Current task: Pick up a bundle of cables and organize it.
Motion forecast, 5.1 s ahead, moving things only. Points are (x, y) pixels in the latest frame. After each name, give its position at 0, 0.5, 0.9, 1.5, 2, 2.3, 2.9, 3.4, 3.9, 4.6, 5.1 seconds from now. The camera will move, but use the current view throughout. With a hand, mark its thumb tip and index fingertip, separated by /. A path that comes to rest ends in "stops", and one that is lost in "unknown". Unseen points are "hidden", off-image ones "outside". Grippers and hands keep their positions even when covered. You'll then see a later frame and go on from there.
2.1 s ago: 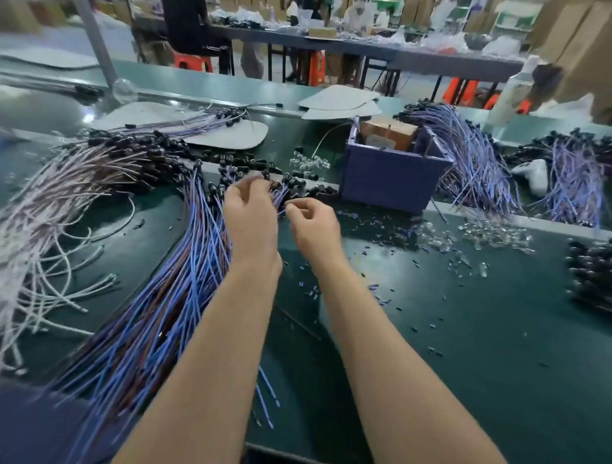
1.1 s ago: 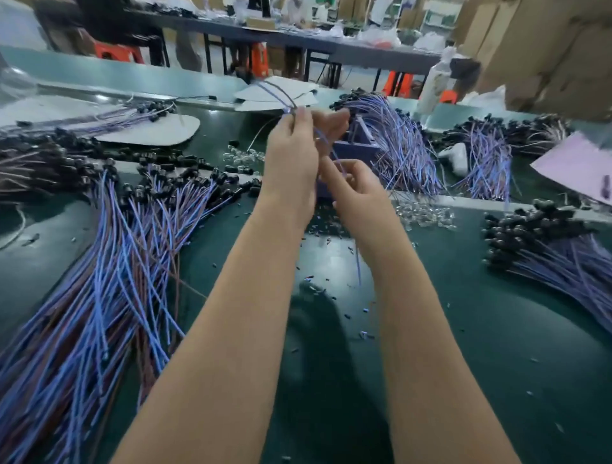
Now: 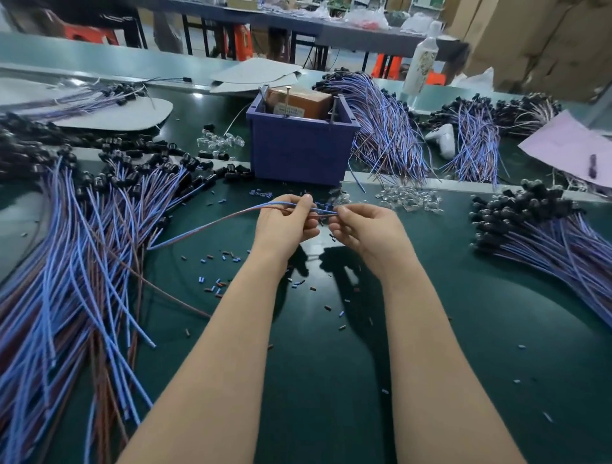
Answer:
blue and brown cable with black bulb socket: (239, 212) (237, 218) (225, 208) (258, 233) (363, 190) (342, 177) (335, 219) (336, 234) (334, 239) stops
left hand: (308, 195)/(313, 205) (319, 199)/(319, 211) (296, 182)/(301, 193) (361, 211)/(350, 244) (366, 114)/(393, 124) (287, 137)/(308, 140) (307, 193)/(314, 206) (309, 192)/(315, 198) (293, 186)/(294, 174) (291, 190)/(282, 161) (295, 187)/(288, 160)
right hand: (337, 209)/(335, 213) (334, 207)/(335, 198) (375, 205)/(368, 200) (361, 181)/(360, 182) (416, 138)/(365, 142) (344, 186)/(329, 194) (314, 207)/(310, 203) (319, 204)/(315, 205) (341, 200)/(347, 178) (333, 200)/(340, 177) (328, 202)/(332, 180)

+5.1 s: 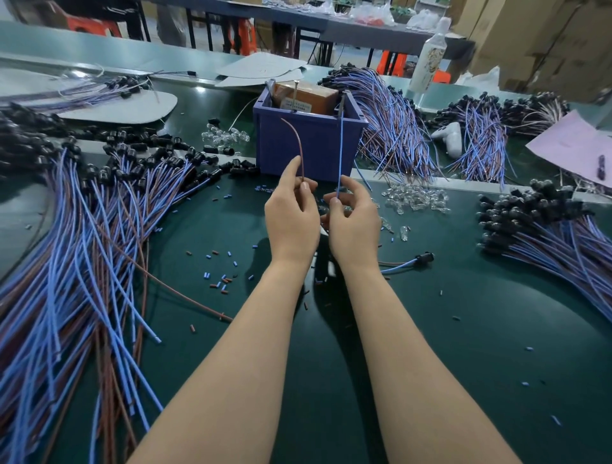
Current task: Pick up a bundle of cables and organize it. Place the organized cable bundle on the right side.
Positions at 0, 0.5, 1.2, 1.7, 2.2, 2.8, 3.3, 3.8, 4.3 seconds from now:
blue and brown cable with black bulb socket: (337, 234) (335, 232) (334, 231) (334, 233) (334, 233) (335, 229) (487, 147) outside outside
left hand: (302, 183)/(296, 155) (311, 179)/(305, 142) (302, 187)/(298, 159) (306, 189)/(306, 162) (309, 189)/(308, 161) (315, 179)/(319, 176) (407, 145)/(405, 212) (592, 233)/outside (541, 243)/(561, 253)
right hand: (335, 199)/(339, 177) (334, 197)/(339, 177) (331, 200)/(333, 179) (333, 203)/(333, 181) (334, 203)/(331, 180) (325, 202)/(318, 189) (520, 126)/(478, 141) outside (602, 279)/(602, 269)

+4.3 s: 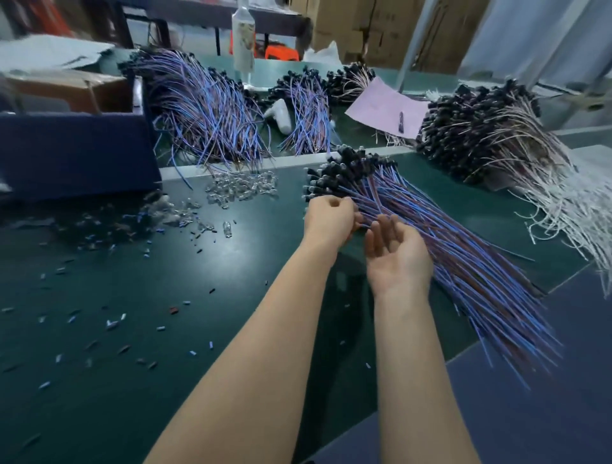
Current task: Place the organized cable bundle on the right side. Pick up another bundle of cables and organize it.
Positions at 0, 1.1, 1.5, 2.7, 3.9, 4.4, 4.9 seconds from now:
blue and brown cable with black bulb socket: hidden hidden hidden (181, 185) (191, 187) (77, 231) (132, 232)
left hand: (346, 205)/(358, 211) outside outside (115, 214)/(125, 216) (98, 203)/(107, 196) outside/(1, 213) (86, 199)/(104, 199)
right hand: (391, 224)/(387, 216) outside outside (172, 188)/(163, 193) (169, 184)/(165, 187) (53, 177)/(55, 203) (114, 202)/(128, 243)

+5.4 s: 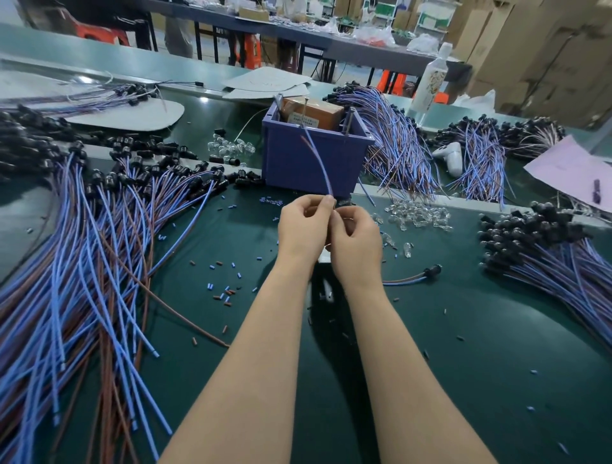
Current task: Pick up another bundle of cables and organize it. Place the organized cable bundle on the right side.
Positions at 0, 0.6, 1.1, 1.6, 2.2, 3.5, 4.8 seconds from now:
blue and brown cable with black bulb socket: (342, 241) (342, 253) (342, 252) (342, 253) (342, 253) outside hidden
left hand: (328, 198)/(335, 204) (315, 190)/(322, 199) (312, 196)/(319, 194) (313, 196)/(320, 192) (315, 196)/(322, 192) (564, 202)/(602, 227) (161, 165)/(162, 156)
right hand: (331, 211)/(326, 215) (368, 219)/(369, 212) (358, 222)/(370, 197) (357, 220)/(361, 191) (355, 223)/(356, 192) outside (202, 211)/(196, 203)

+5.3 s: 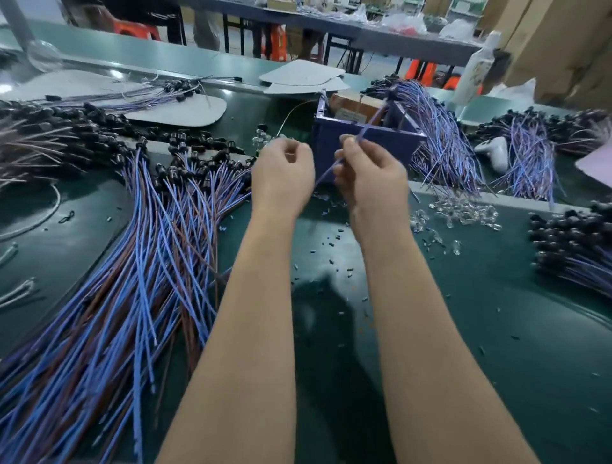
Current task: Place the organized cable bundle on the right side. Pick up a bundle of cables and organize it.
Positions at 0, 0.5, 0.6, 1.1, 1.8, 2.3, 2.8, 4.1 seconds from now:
blue and brown cable with black bulb socket: (333, 167) (440, 196) (462, 200) (490, 204) (496, 211) (504, 215) (433, 234) (405, 245)
left hand: (302, 143)/(311, 151) (424, 200)/(428, 210) (408, 207)/(409, 213) (392, 204)/(391, 213) (384, 197)/(383, 208) (381, 200)/(381, 198) (382, 192)/(399, 197) (366, 190)/(373, 193)
right hand: (345, 143)/(341, 144) (445, 193)/(439, 201) (465, 194)/(460, 201) (449, 200)/(448, 204) (459, 204)/(457, 208) (470, 208)/(466, 208) (402, 203)/(392, 215) (422, 204)/(424, 194)

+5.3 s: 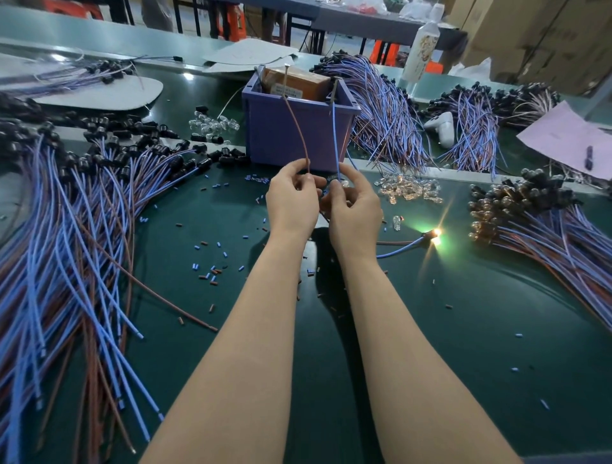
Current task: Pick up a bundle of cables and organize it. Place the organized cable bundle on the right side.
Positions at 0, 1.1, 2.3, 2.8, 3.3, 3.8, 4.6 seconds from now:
blue and brown cable with black bulb socket: (335, 218) outside hidden hidden hidden hidden hidden
blue and brown cable with black bulb socket: hidden hidden hidden hidden hidden (214, 240) (211, 174)
left hand: (306, 174)/(307, 158) (567, 194)/(597, 235) (274, 149)/(267, 138) (107, 139)/(97, 132) (104, 114)/(90, 104) (113, 142)/(104, 132) (141, 142)/(139, 127)
right hand: (335, 182)/(335, 164) outside (305, 177)/(291, 174) (164, 197)/(165, 193) (160, 191)/(175, 195) (197, 199)/(212, 188) (209, 155)/(204, 159)

